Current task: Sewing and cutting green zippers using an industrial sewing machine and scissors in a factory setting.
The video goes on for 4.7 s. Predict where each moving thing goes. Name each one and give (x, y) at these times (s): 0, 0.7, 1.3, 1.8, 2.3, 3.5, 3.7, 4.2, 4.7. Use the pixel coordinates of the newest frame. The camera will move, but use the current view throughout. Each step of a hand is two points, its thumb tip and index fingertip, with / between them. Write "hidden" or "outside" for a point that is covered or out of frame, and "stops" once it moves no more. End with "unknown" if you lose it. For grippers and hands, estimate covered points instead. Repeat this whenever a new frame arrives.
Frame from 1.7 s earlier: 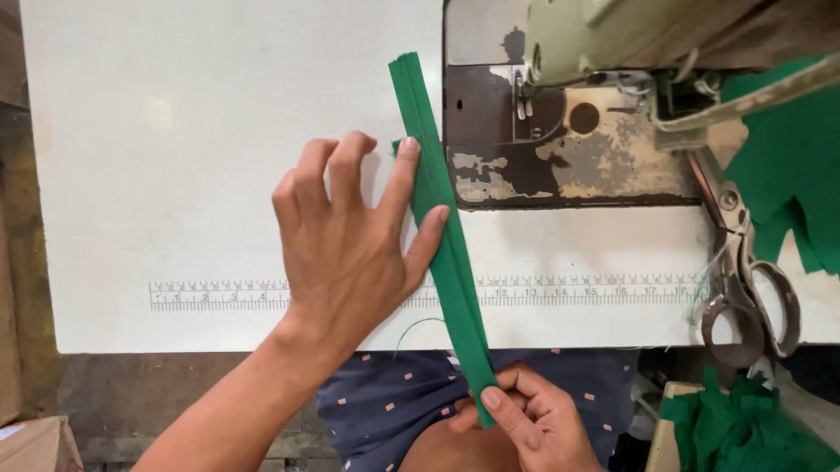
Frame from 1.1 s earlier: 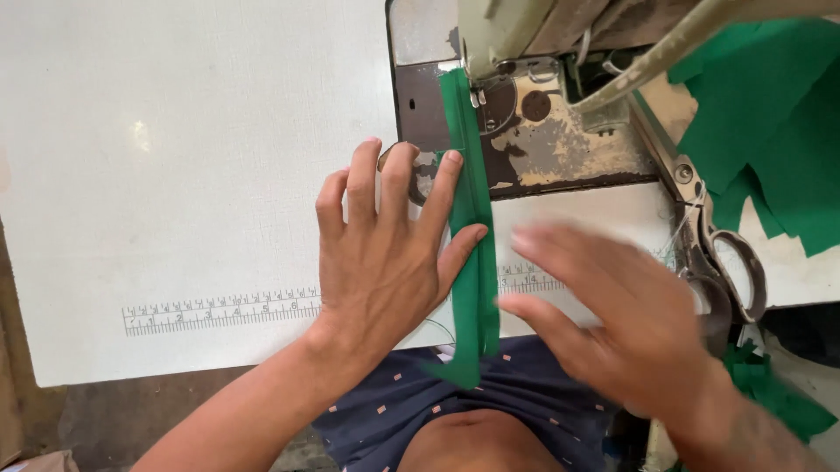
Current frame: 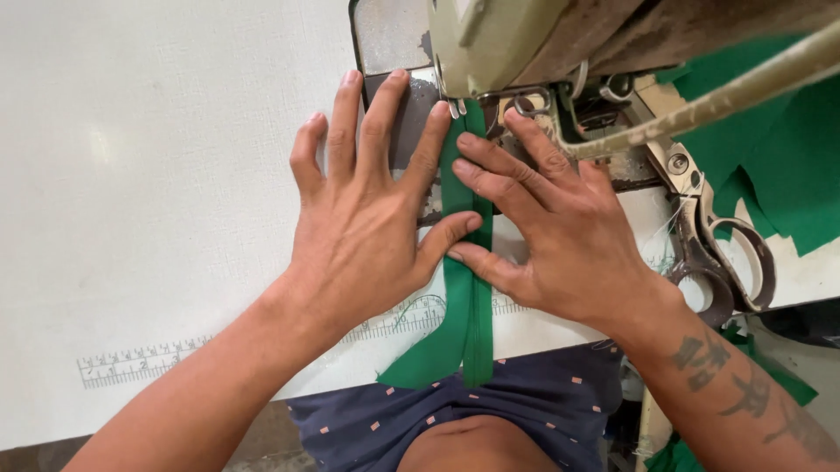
green zipper with fabric strip: (467, 216) (468, 212) (469, 208) (468, 211) (466, 224) (469, 227) (468, 234) stops
left hand: (477, 214)/(443, 107) (488, 210)/(429, 81) (478, 217)/(437, 137) (474, 221)/(463, 130) (474, 217)/(472, 137) (478, 231)/(476, 148) (478, 234)/(475, 147) (477, 235)/(471, 148) (473, 227)/(469, 139)
right hand: (453, 252)/(452, 169) (455, 248)/(453, 172) (455, 246)/(452, 169) (466, 249)/(489, 144) (644, 35)/(519, 87) outside outside (717, 142)/(755, 92) (539, 67)/(518, 65)

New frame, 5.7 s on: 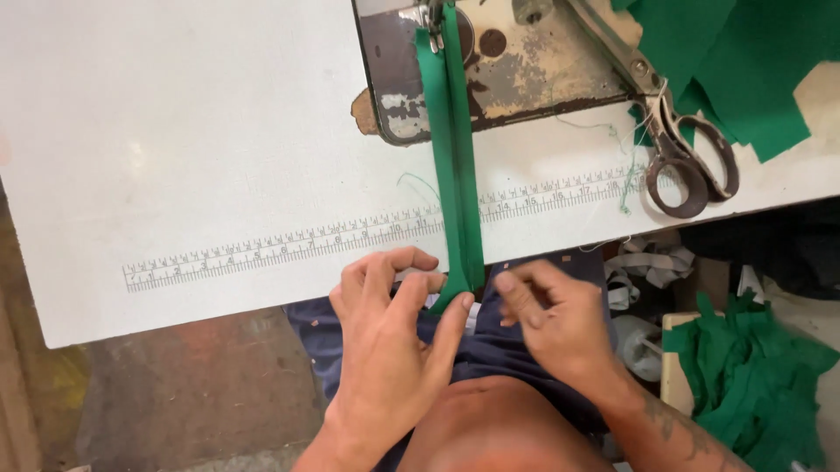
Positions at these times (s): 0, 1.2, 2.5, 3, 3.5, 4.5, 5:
green zipper with fabric strip: (454, 147) (460, 146) (457, 140) (457, 141) (449, 140) (449, 105) (443, 71)
left hand: (465, 298)/(443, 293) (414, 171)/(401, 143) (456, 186)/(448, 134) (459, 191)/(446, 142) (461, 191)/(433, 120) (460, 156)/(432, 76) (449, 134)/(427, 61)
right hand: (503, 276)/(501, 292) (497, 275)/(463, 290) (463, 301)/(465, 318) (466, 302)/(465, 321) (448, 228)/(447, 125) (446, 191)/(433, 117) (449, 176)/(433, 113)

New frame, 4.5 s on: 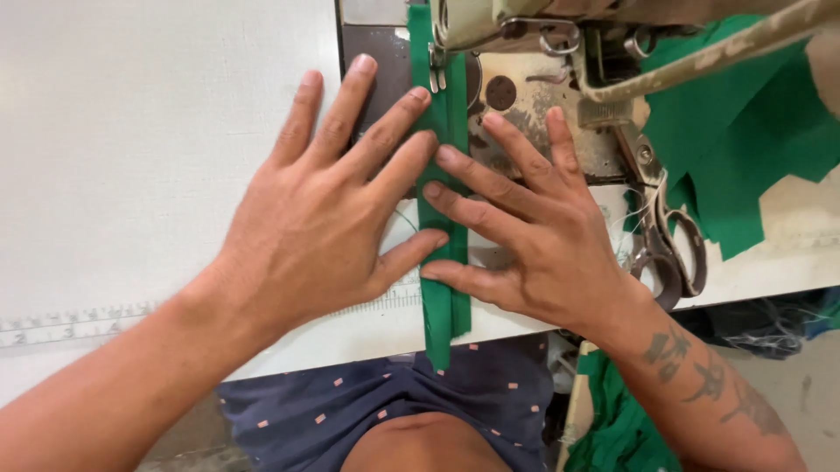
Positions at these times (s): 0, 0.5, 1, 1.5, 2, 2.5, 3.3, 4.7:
green zipper with fabric strip: (444, 177) (443, 137) (448, 146) (446, 152) (446, 144) (437, 74) (430, 44) outside
left hand: (449, 240)/(429, 138) (441, 215)/(425, 119) (426, 294)/(440, 251) (437, 288)/(441, 253) (452, 283)/(446, 239) (441, 213)/(438, 160) (441, 199)/(428, 159) unknown
right hand: (424, 271)/(423, 189) (428, 251)/(425, 186) (447, 339)/(456, 295) (446, 345)/(448, 307) (450, 360)/(446, 303) (435, 290)/(438, 238) (447, 236)/(456, 171) (427, 178)/(429, 105)

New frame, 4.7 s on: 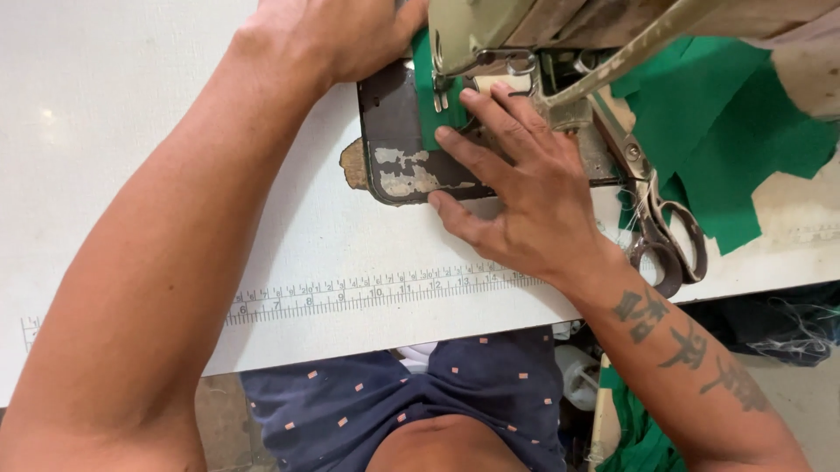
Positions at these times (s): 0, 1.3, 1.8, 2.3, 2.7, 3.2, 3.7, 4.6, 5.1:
green zipper with fabric strip: (424, 46) hidden outside outside (113, 194) (124, 268) (359, 222) (352, 232) (352, 232)
large metal scissors: (640, 177) (640, 177) (640, 177) (640, 177) (649, 251) (509, 395) (625, 206) stops
green fabric strip: hidden hidden hidden hidden hidden hidden hidden (734, 152) (474, 440)

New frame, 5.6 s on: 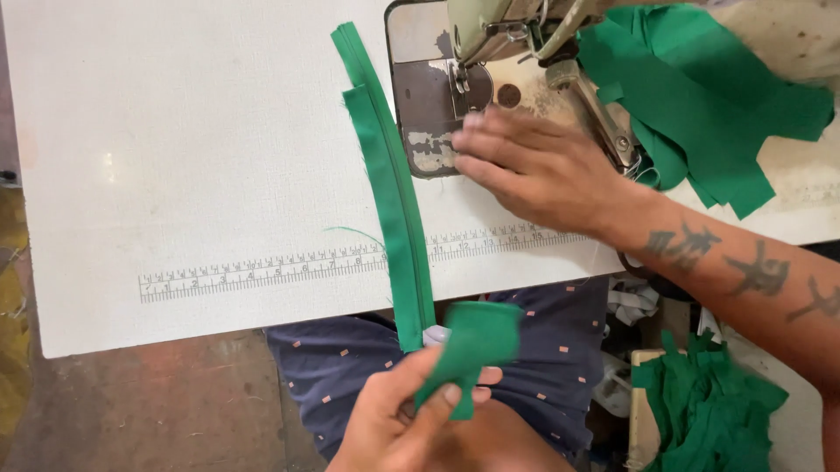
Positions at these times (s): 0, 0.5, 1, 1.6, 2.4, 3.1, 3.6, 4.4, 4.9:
green zipper with fabric strip: (394, 187) (394, 187) (394, 187) (394, 187) (394, 187) (394, 187) (394, 187) (453, 232) (461, 216)
green fabric strip: (470, 351) (494, 325) (527, 301) (528, 324) (523, 321) (522, 316) (443, 273) (489, 274) (497, 255)
left hand: (454, 388)/(476, 351) (503, 364)/(496, 296) (504, 328)/(502, 323) (523, 331)/(517, 326) (520, 332)/(518, 319) (523, 323)/(522, 312) (415, 156)/(405, 153) (452, 177)/(448, 177) (481, 156)/(475, 155)
right hand: (477, 166)/(457, 156) (502, 278)/(510, 273) (539, 323)/(555, 296) (533, 339)/(548, 326) (529, 338)/(537, 302) (512, 346)/(503, 304) (444, 301)/(428, 301) (505, 315)/(480, 317) (509, 318)/(489, 307)

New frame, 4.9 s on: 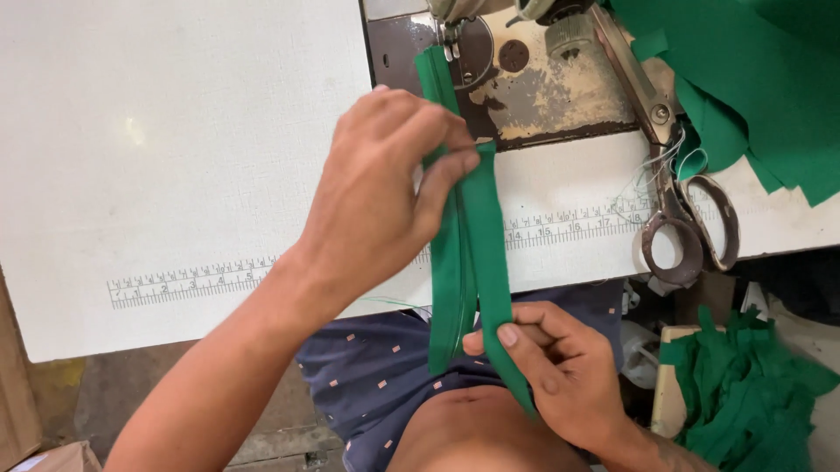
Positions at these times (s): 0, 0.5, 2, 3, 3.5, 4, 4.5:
green zipper with fabric strip: (449, 223) (450, 215) (453, 203) (458, 203) (461, 209) (455, 210) (468, 316)
green fabric strip: (493, 269) (491, 265) (496, 229) (497, 235) (503, 228) (505, 219) (539, 301)
left hand: (470, 152)/(463, 151) (470, 137)/(466, 138) (454, 165)/(445, 161) (474, 209)/(459, 163) (469, 200)/(458, 171) (458, 189)/(445, 139) (553, 254)/(527, 268)
right hand: (509, 335)/(488, 319) (506, 326)/(494, 323) (469, 226)/(467, 159) (477, 209)/(467, 152) (477, 138)/(477, 110) (503, 130)/(510, 110) (549, 259)/(656, 134)

